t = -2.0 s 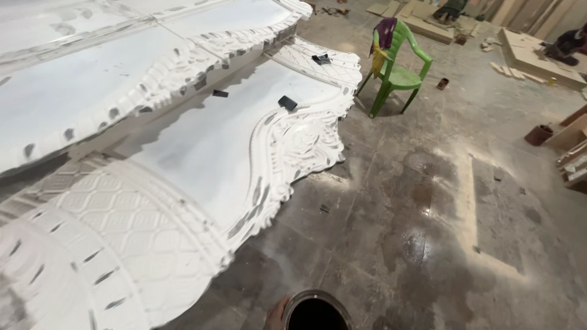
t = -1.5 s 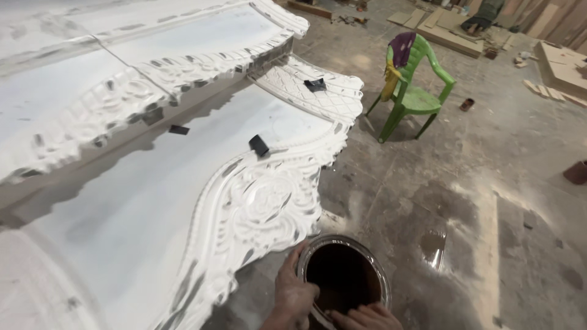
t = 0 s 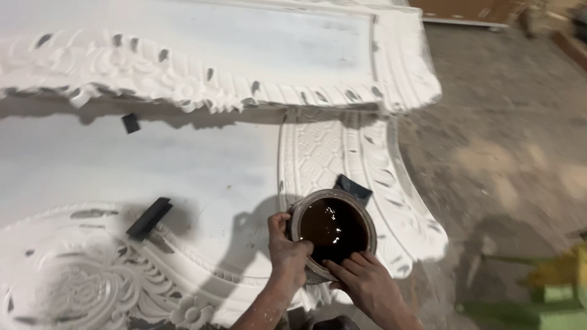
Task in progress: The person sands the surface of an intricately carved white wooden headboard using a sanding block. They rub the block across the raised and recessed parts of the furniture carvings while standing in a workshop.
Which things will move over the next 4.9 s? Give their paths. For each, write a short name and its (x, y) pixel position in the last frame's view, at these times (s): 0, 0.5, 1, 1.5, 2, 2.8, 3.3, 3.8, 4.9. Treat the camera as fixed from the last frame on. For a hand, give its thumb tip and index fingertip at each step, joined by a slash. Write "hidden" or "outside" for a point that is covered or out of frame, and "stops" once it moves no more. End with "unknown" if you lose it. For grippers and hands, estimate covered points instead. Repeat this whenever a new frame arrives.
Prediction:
open metal can of dark liquid: (332, 234) (340, 227) (332, 244) (328, 225) (351, 160) (380, 132) stops
large folded black sandpaper: (353, 190) (353, 190) (343, 187) (364, 170) (446, 125) (414, 131) (379, 122) hidden (399, 104)
left hand: (311, 248)/(292, 216) (329, 253)/(286, 220) (320, 264)/(281, 234) (313, 247)/(280, 215) (342, 181)/(311, 161) (422, 134)/(414, 110) (381, 135)/(377, 128) (340, 127)/(316, 114) (380, 74)/(378, 52)
right hand: (332, 288)/(326, 260) (360, 276)/(345, 257) (354, 182)/(351, 174) (375, 181)/(372, 176) (483, 119)/(423, 132) (426, 130)/(412, 130) (395, 117)/(383, 114) (348, 155)/(342, 154) (421, 98)/(405, 96)

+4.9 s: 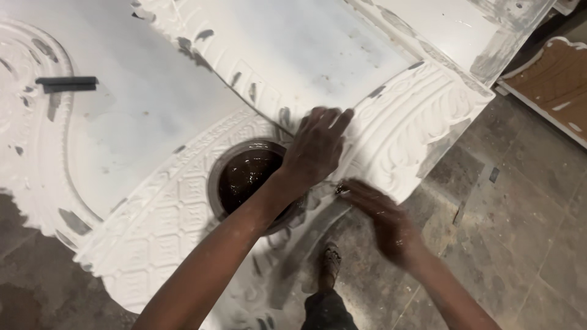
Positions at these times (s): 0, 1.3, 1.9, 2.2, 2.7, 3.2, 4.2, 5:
large folded black sandpaper: (343, 189) (432, 150) (439, 135) (450, 131) (435, 149) (426, 161) (450, 138) (462, 133)
left hand: (339, 137)/(347, 109) (394, 107)/(399, 93) (392, 108)/(400, 94) (391, 107)/(399, 95) (394, 109)/(402, 95) (388, 107)/(397, 95) stops
right hand: (366, 204)/(349, 185) (434, 156)/(426, 150) (437, 140)/(434, 138) (437, 141)/(432, 138) (437, 169)/(430, 160) (418, 179)/(411, 176) (432, 154)/(426, 158) (480, 139)/(447, 143)

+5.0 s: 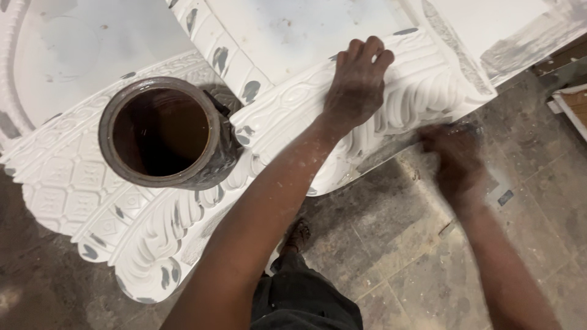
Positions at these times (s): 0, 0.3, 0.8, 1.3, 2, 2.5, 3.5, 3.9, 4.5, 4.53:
large folded black sandpaper: (454, 134) (391, 171) (398, 170) (400, 166) (401, 170) (393, 186) (386, 178) (407, 168) (479, 92) (473, 93)
right hand: (474, 148)/(430, 143) (372, 187)/(361, 185) (372, 181)/(366, 183) (383, 175)/(367, 174) (372, 176)/(366, 172) (356, 181)/(347, 173) (361, 189)/(354, 183) (377, 171)/(366, 168) (475, 101)/(466, 99) (468, 104)/(460, 99)

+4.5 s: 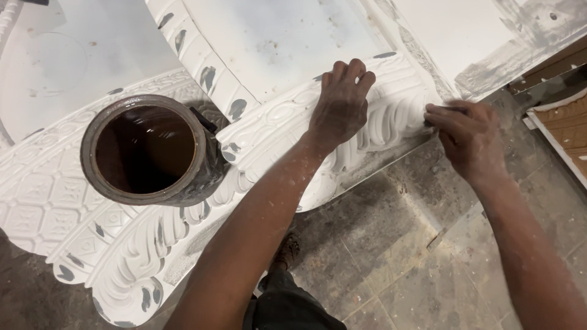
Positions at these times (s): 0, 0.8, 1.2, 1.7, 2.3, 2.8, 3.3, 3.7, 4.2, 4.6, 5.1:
large folded black sandpaper: (447, 113) (433, 107) (430, 116) (437, 107) (428, 125) (411, 127) (411, 118) (405, 125) (412, 124) (414, 129) (412, 116)
right hand: (443, 123)/(435, 118) (437, 120)/(431, 110) (436, 122)/(421, 119) (454, 111)/(431, 112) (436, 139)/(423, 126) (414, 137)/(403, 133) (424, 120)/(420, 125) (411, 133)/(404, 129) (420, 130)/(409, 125) (421, 138)/(412, 130) (411, 102)/(410, 97)

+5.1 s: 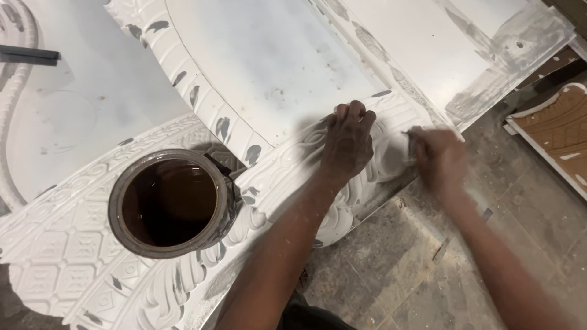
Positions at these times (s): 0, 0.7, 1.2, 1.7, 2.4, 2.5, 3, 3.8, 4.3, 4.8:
large folded black sandpaper: (412, 145) (403, 151) (396, 153) (404, 142) (410, 171) (415, 177) (412, 182) (305, 95) (299, 93) (299, 93)
left hand: (365, 136)/(371, 124) (365, 139)/(371, 128) (364, 140)/(371, 129) (365, 139)/(372, 130) (363, 137)/(373, 128) (362, 138)/(372, 128) (360, 136)/(370, 128) (310, 240)/(316, 194) (114, 136)/(114, 121) (131, 66)/(125, 50)
right hand: (410, 133)/(408, 129) (406, 156)/(401, 147) (393, 153)/(394, 147) (398, 145)/(405, 132) (414, 182)/(414, 162) (423, 184)/(421, 165) (416, 193)/(412, 168) (317, 107)/(300, 88) (185, 121)/(176, 111) (201, 99)/(187, 87)

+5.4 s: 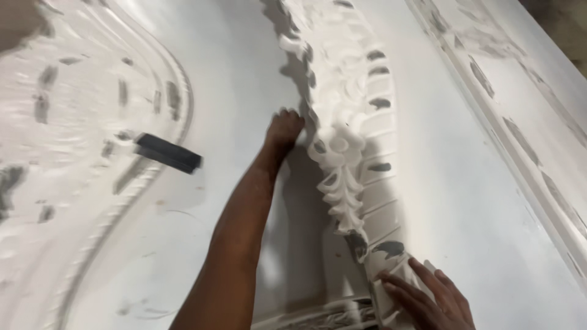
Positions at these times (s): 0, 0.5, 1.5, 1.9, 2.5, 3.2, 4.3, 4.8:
small black sandpaper piece: (304, 226) outside hidden hidden outside outside outside outside
left hand: (292, 128)/(297, 121) outside/(315, 296) outside outside outside outside outside outside
right hand: (383, 316)/(386, 285) (360, 304)/(355, 286) outside outside outside outside outside outside

